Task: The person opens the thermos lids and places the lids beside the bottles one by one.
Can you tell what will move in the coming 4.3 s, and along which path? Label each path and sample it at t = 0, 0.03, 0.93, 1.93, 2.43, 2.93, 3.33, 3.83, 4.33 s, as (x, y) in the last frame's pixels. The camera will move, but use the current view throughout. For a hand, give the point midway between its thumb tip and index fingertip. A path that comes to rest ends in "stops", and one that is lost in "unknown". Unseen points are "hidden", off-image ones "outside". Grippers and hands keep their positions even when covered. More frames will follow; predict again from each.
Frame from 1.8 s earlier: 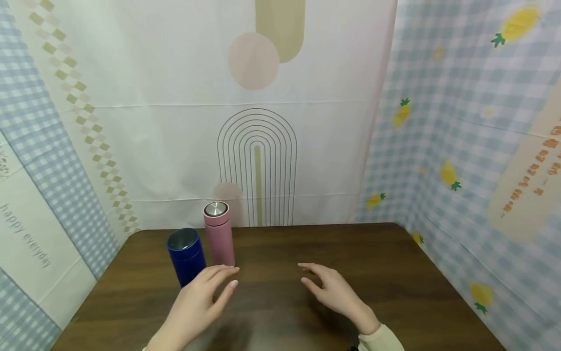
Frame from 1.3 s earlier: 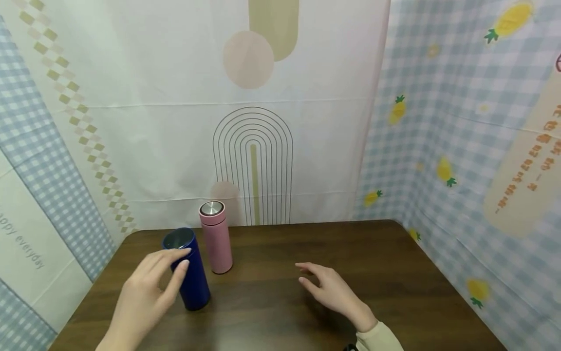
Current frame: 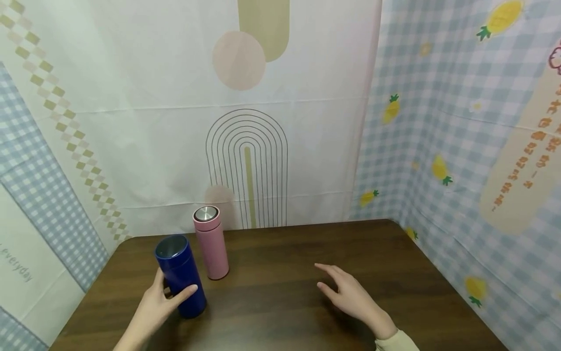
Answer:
blue thermos bottle: (184, 282) (183, 281) (181, 274) (225, 270) (239, 278) (255, 283) (259, 289) (258, 294) (256, 300)
blue thermos lid: (173, 250) (173, 250) (170, 241) (249, 243) (265, 253) (287, 260) (293, 265) (294, 268) (293, 278)
left hand: (186, 269) (187, 269) (186, 267) (233, 270) (245, 278) (262, 283) (268, 288) (269, 294) (265, 302)
right hand: (317, 274) (317, 274) (320, 273) (342, 259) (338, 245) (298, 250) (291, 260) (291, 265) (290, 278)

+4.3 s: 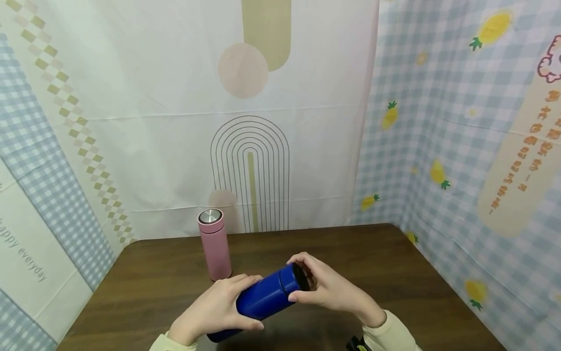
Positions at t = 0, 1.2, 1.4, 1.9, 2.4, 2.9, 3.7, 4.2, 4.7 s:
right hand: (291, 279) (288, 285) (289, 284) (288, 273) (284, 274) (290, 282) (289, 294) (290, 272) (289, 278)

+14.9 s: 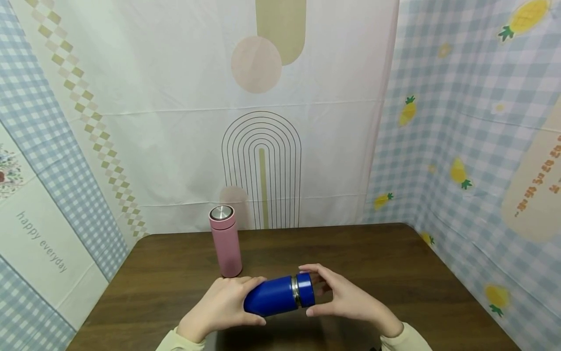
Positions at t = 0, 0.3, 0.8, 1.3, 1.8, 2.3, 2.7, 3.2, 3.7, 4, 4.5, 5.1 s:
right hand: (305, 286) (304, 283) (304, 287) (300, 289) (302, 290) (303, 290) (305, 292) (305, 294) stops

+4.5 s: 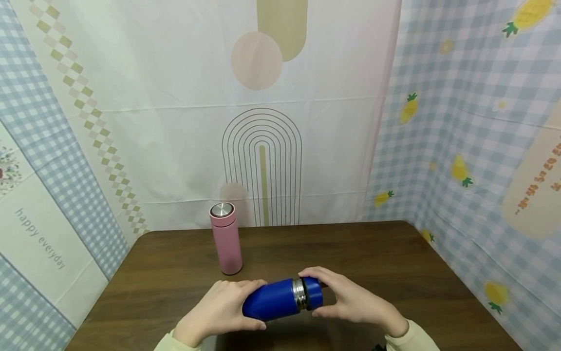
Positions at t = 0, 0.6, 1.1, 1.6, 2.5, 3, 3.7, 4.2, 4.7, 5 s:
blue thermos bottle: (263, 302) (263, 302) (262, 304) (261, 304) (249, 301) stops
blue thermos lid: (313, 292) (313, 293) (312, 293) (313, 293) (341, 258) (355, 257) (360, 268) stops
left hand: (268, 305) (269, 305) (268, 306) (268, 307) (255, 299) stops
right hand: (307, 293) (307, 294) (306, 294) (308, 293) (337, 259) (350, 257) (356, 268) (355, 272) stops

